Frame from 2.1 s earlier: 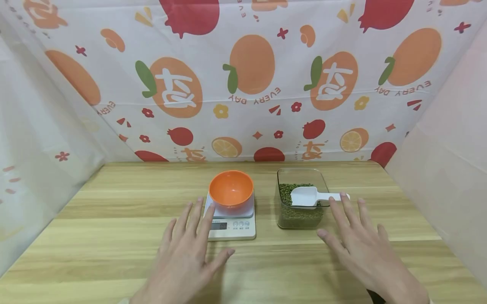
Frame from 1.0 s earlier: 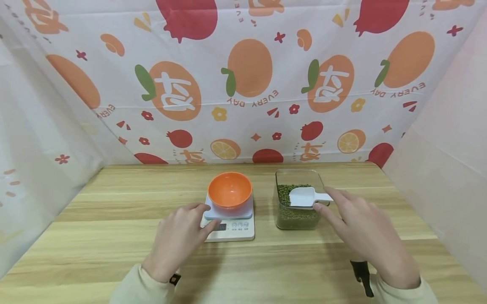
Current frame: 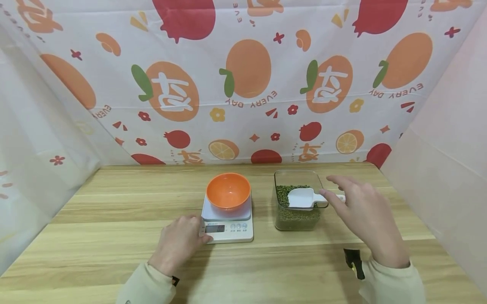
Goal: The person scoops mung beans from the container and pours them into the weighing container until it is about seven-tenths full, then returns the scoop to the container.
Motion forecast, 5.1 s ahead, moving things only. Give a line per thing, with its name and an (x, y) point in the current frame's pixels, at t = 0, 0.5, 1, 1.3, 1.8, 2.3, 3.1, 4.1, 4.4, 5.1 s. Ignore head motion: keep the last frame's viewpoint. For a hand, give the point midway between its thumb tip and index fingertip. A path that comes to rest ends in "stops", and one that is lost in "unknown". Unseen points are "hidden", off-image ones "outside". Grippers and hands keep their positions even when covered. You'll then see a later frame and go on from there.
right hand: (313, 186) (315, 186) (312, 189) (310, 192) (309, 200) (310, 197) (308, 192) (311, 190) (311, 191) (305, 192)

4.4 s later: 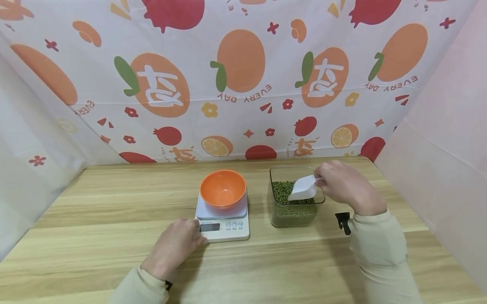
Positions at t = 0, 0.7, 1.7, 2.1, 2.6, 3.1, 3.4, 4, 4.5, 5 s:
white plastic scoop: (306, 187) (301, 193) (296, 196) stops
right hand: (308, 188) (301, 189) (295, 193) (294, 195) (291, 197) stops

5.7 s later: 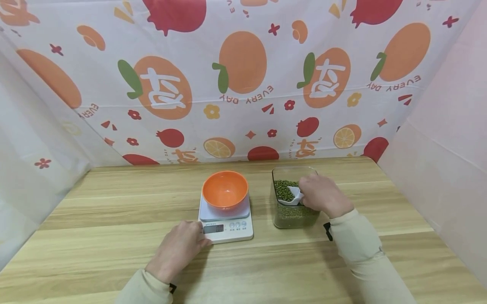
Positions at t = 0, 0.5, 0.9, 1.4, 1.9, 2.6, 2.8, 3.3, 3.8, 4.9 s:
white plastic scoop: (294, 196) (294, 196) (294, 197) (293, 196) (293, 194) (294, 192) (295, 191) (295, 189) (297, 187) (299, 177)
right hand: (294, 196) (292, 198) (292, 199) (292, 198) (293, 197) (298, 197) (297, 197) (298, 197) (300, 197) (303, 191)

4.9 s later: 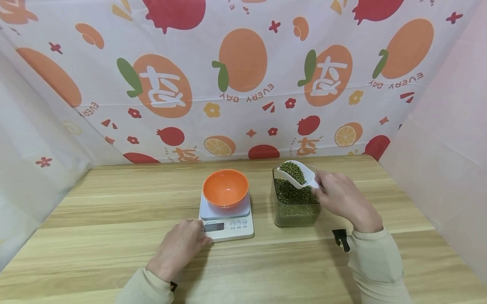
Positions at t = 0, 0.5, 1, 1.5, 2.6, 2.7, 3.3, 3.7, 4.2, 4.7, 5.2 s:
white plastic scoop: (300, 176) (300, 176) (297, 175) (286, 171) (246, 177) (246, 178) (244, 179) (245, 178) (245, 179) (244, 178) (241, 177)
right hand: (304, 190) (305, 190) (303, 190) (293, 188) (253, 188) (252, 188) (250, 185) (253, 182) (255, 180) (252, 179) (249, 176)

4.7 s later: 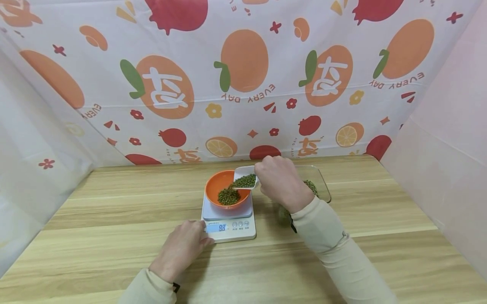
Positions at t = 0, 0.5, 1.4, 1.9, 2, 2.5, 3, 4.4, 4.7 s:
white plastic scoop: (246, 177) (243, 177) (240, 179) (241, 179) (241, 179) (244, 179) (259, 172) (289, 166) (292, 168)
right hand: (254, 178) (251, 175) (245, 174) (247, 175) (248, 175) (252, 177) (267, 174) (299, 173) (302, 174)

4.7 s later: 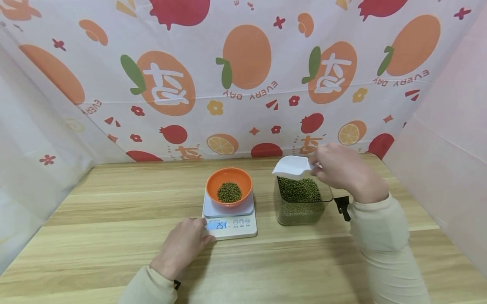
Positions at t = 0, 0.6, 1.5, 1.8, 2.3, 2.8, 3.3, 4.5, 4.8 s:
white plastic scoop: (294, 166) (303, 170) (307, 182) (309, 183) (312, 187) (311, 189) (312, 193) (305, 198) (304, 198)
right hand: (304, 173) (312, 172) (317, 171) (315, 173) (316, 172) (312, 175) (310, 174) (302, 187) (302, 188)

